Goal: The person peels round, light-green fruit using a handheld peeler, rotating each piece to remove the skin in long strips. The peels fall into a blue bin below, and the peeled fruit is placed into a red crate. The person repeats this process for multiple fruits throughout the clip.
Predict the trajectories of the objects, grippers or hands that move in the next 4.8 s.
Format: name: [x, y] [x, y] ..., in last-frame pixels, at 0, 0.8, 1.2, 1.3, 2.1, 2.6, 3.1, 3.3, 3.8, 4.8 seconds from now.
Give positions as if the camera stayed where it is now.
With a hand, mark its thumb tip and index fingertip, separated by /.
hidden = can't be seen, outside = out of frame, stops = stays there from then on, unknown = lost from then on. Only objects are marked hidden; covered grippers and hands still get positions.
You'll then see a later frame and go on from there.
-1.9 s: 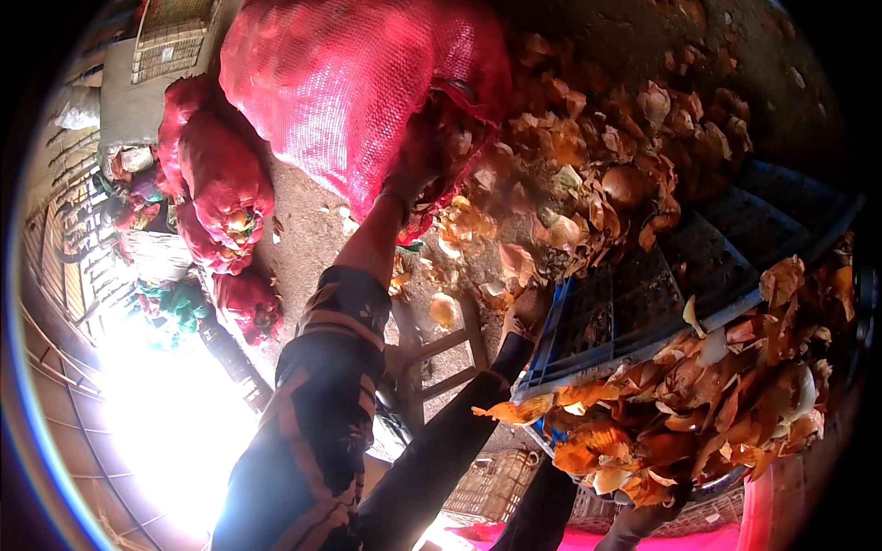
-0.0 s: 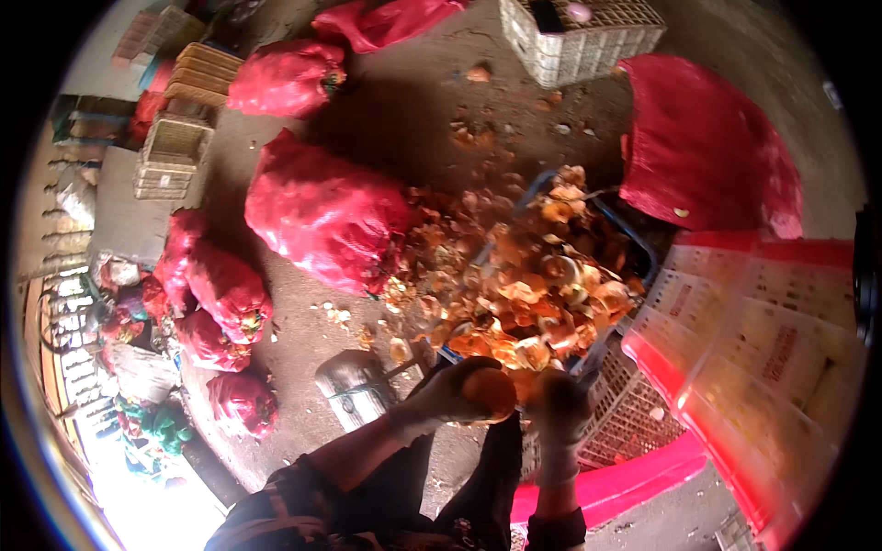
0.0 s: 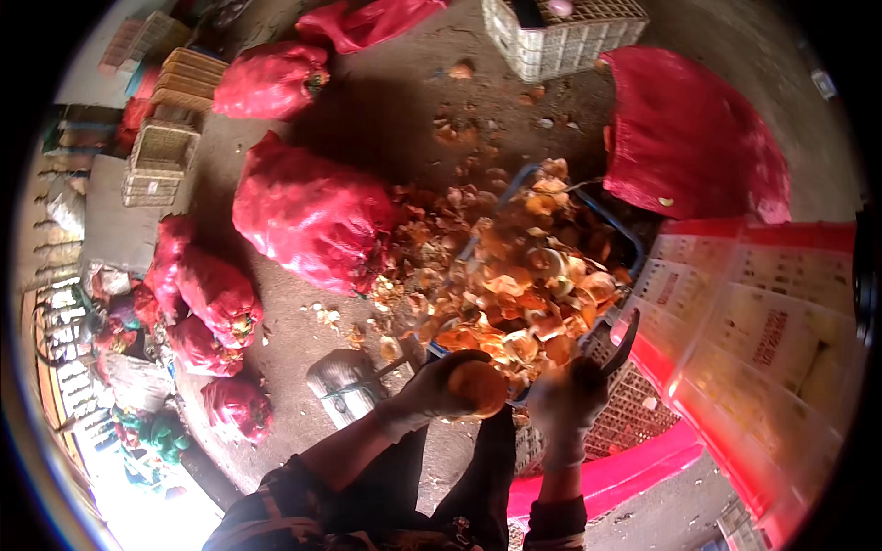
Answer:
large onion: [477, 387] [499, 394] [499, 401] [493, 402] [483, 426] [480, 418] [481, 420] [484, 423] [493, 413] [485, 408]
curved-blade knife: [617, 354] [544, 397] [501, 418] hidden hidden hidden [487, 437] [489, 434] [543, 388] [492, 438]
left hand: [484, 407]/[487, 356] [506, 414]/[510, 364] [504, 421]/[516, 391] [500, 426]/[512, 404] [484, 450]/[492, 439] [482, 446]/[495, 387] [479, 448]/[499, 396] [482, 452]/[503, 406] [491, 449]/[503, 379] [485, 431]/[493, 380]
right hand: [543, 377]/[549, 378] [528, 416]/[529, 404] [511, 431]/[516, 410] [511, 432]/[516, 411] [516, 417]/[521, 408] [506, 430]/[515, 411] [504, 437]/[505, 419] [506, 432]/[508, 421] [510, 425]/[510, 411] [507, 455]/[510, 458]

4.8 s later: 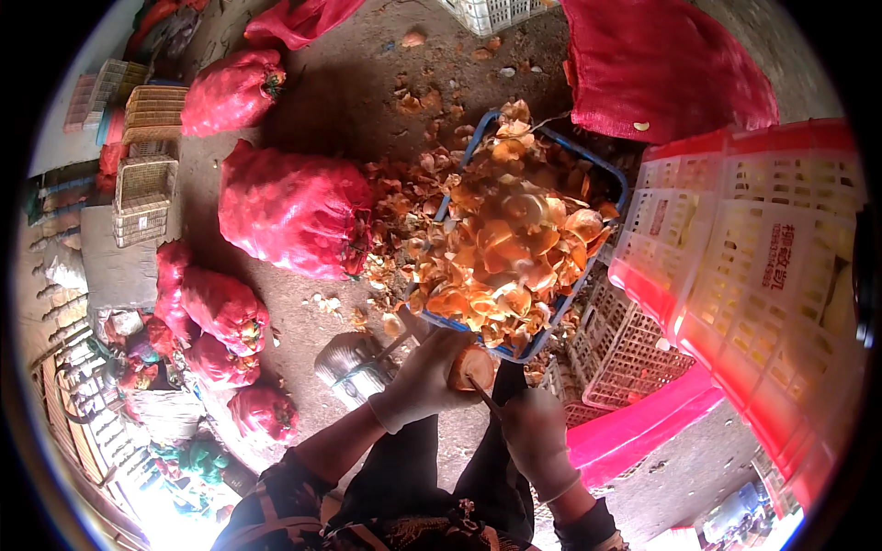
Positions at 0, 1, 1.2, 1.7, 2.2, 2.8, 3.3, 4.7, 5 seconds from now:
large onion: [471, 369] [463, 368] [458, 375] [472, 369] [459, 329] [466, 344] [464, 359] [523, 447] [468, 487]
curved-blade knife: [489, 401] [487, 391] [487, 390] [521, 364] [494, 370] hidden hidden [555, 464] hidden
left hand: [477, 394]/[474, 339] [477, 384]/[470, 356] [475, 390]/[474, 372] [480, 394]/[478, 344] [444, 327]/[462, 311] [450, 337]/[474, 332] [454, 354]/[479, 344] [530, 496]/[525, 393] [487, 538]/[471, 428]
right hand: [508, 416]/[512, 419] [503, 407]/[510, 409] [507, 405]/[513, 404] [512, 391]/[514, 391] [499, 392]/[503, 398] [494, 368]/[499, 374] [494, 375]/[497, 366] [526, 466]/[573, 420] [491, 509]/[525, 496]

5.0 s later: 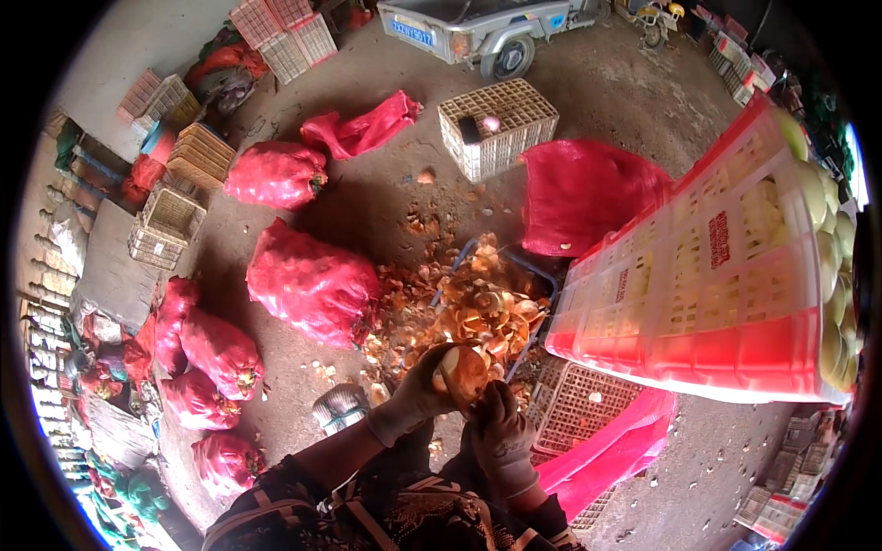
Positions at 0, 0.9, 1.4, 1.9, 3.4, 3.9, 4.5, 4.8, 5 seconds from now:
large onion: [462, 375] [424, 413] [430, 412] [421, 416] [396, 395] [396, 384] [405, 397] [406, 404] [410, 404]
curved-blade knife: hidden hidden hidden hidden [436, 415] [446, 414] [467, 415] stops
left hand: [472, 405]/[462, 348] [420, 435]/[434, 388] [424, 414]/[447, 392] [424, 415]/[434, 403] [375, 432]/[418, 344] [399, 420]/[411, 347] [408, 431]/[424, 366] [394, 421]/[429, 372] [401, 412]/[429, 369]
right hand: [472, 406]/[489, 384] [461, 426]/[465, 409] [460, 421]/[467, 412] [450, 414]/[452, 405] [442, 435]/[448, 427] [464, 441]/[473, 423] [456, 444]/[459, 431] [454, 455]/[445, 444] [462, 451]/[461, 436]

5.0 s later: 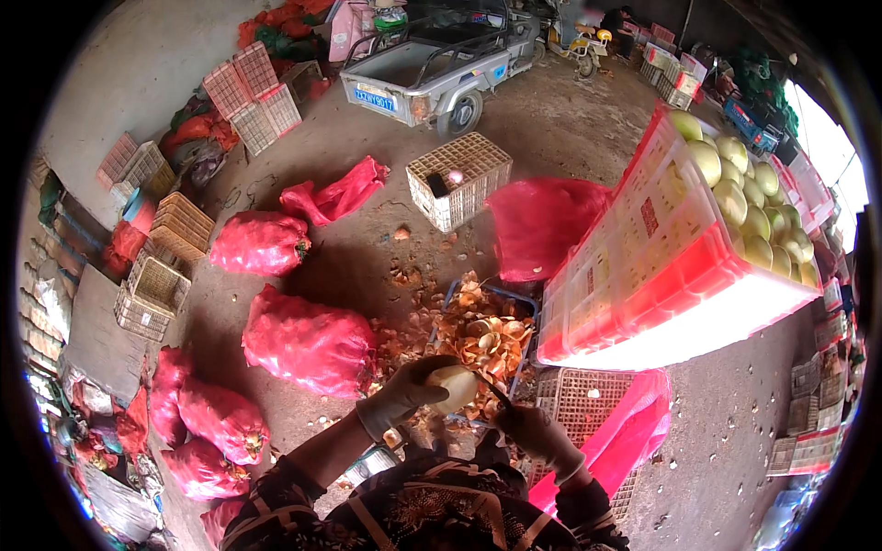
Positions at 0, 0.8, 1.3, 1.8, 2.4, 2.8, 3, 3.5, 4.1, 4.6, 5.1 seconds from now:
large onion: [451, 388] [457, 409] [456, 395] [462, 400] [447, 365] [446, 348] [451, 350] [450, 355] [447, 366] [466, 373] [458, 378]
curved-blade knife: [498, 395] [493, 370] [525, 359] [524, 352] [514, 350] [468, 382] [469, 379] [472, 380] [496, 380] [511, 354] [504, 348]
left hand: [447, 392]/[459, 361] [456, 415]/[467, 387] [439, 381]/[462, 371] [457, 388]/[474, 381] [431, 350]/[454, 349] [435, 332]/[451, 332] [444, 334]/[458, 335] [446, 339]/[458, 341] [450, 364]/[449, 344] [466, 369]/[469, 356] [459, 387]/[464, 345]
right hand: [498, 429]/[493, 418] [480, 395]/[474, 393] [485, 387]/[482, 393] [493, 376]/[482, 383] [502, 363]/[506, 359] [485, 400]/[487, 387] [490, 399]/[491, 384] [490, 400]/[497, 383] [500, 414]/[491, 412] [485, 376]/[488, 369] [495, 375]/[501, 359]

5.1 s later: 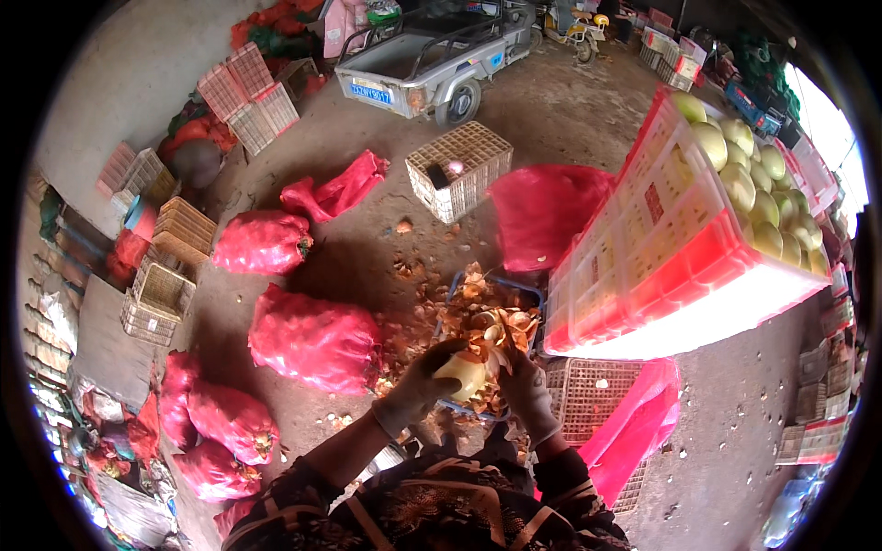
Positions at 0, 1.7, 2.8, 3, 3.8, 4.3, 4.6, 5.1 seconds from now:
large onion: [460, 376] [455, 379] [476, 362] [459, 360] [431, 339] [435, 354] [425, 356] [440, 361]
curved-blade knife: [509, 342] [512, 350] [547, 335] [562, 337] [449, 352] [491, 356] [485, 363] [452, 362]
left hand: [461, 386]/[466, 342] [455, 397]/[461, 344] [481, 373]/[478, 333] [464, 365]/[465, 334] [417, 328]/[441, 319] [422, 341]/[440, 334] [407, 340]/[433, 335] [412, 348]/[447, 341]
right hand: [500, 370]/[506, 353] [489, 374]/[490, 367] [510, 356]/[505, 347] [540, 342]/[524, 342] [470, 371]/[466, 354] [490, 367]/[492, 358] [485, 373]/[485, 364] [468, 376]/[472, 357]

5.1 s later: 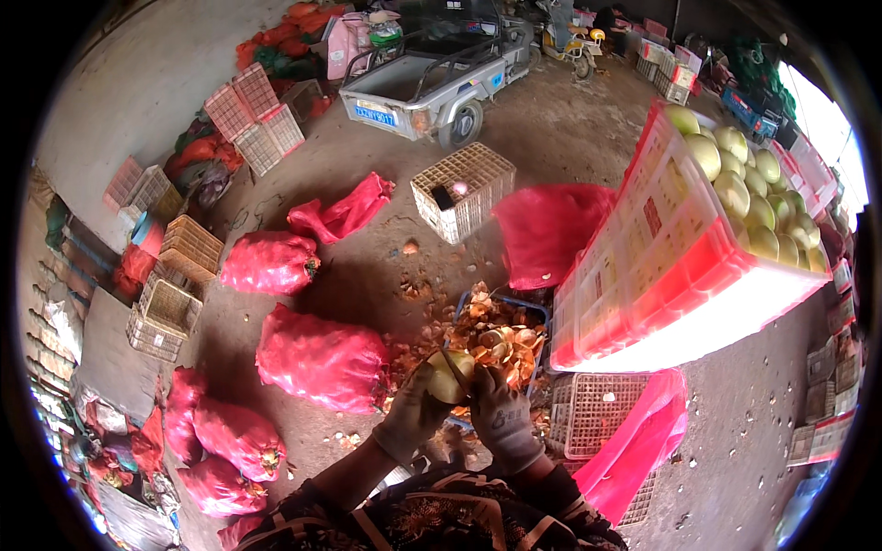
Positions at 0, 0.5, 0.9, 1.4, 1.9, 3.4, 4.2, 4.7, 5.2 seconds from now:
large onion: [449, 376] [456, 386] [450, 390] [453, 386] [458, 404] [442, 389] [444, 395] [451, 403] [467, 354]
curved-blade knife: [460, 377] [479, 387] [477, 393] [475, 400] [478, 413] [469, 416] hidden hidden hidden
left hand: [421, 364]/[455, 357] [430, 377]/[459, 369] [414, 373]/[454, 361] [429, 381]/[458, 356] [437, 392]/[463, 376] [451, 406]/[454, 361] [451, 417]/[460, 356] [451, 428]/[470, 359] [435, 339]/[482, 314]
right hand: [476, 391]/[480, 372] [486, 399]/[485, 388] [502, 410]/[503, 410] [489, 410]/[491, 386] [485, 409]/[488, 383] [489, 421]/[496, 408] [499, 411]/[509, 401] [495, 403]/[488, 391] [491, 370]/[498, 359]

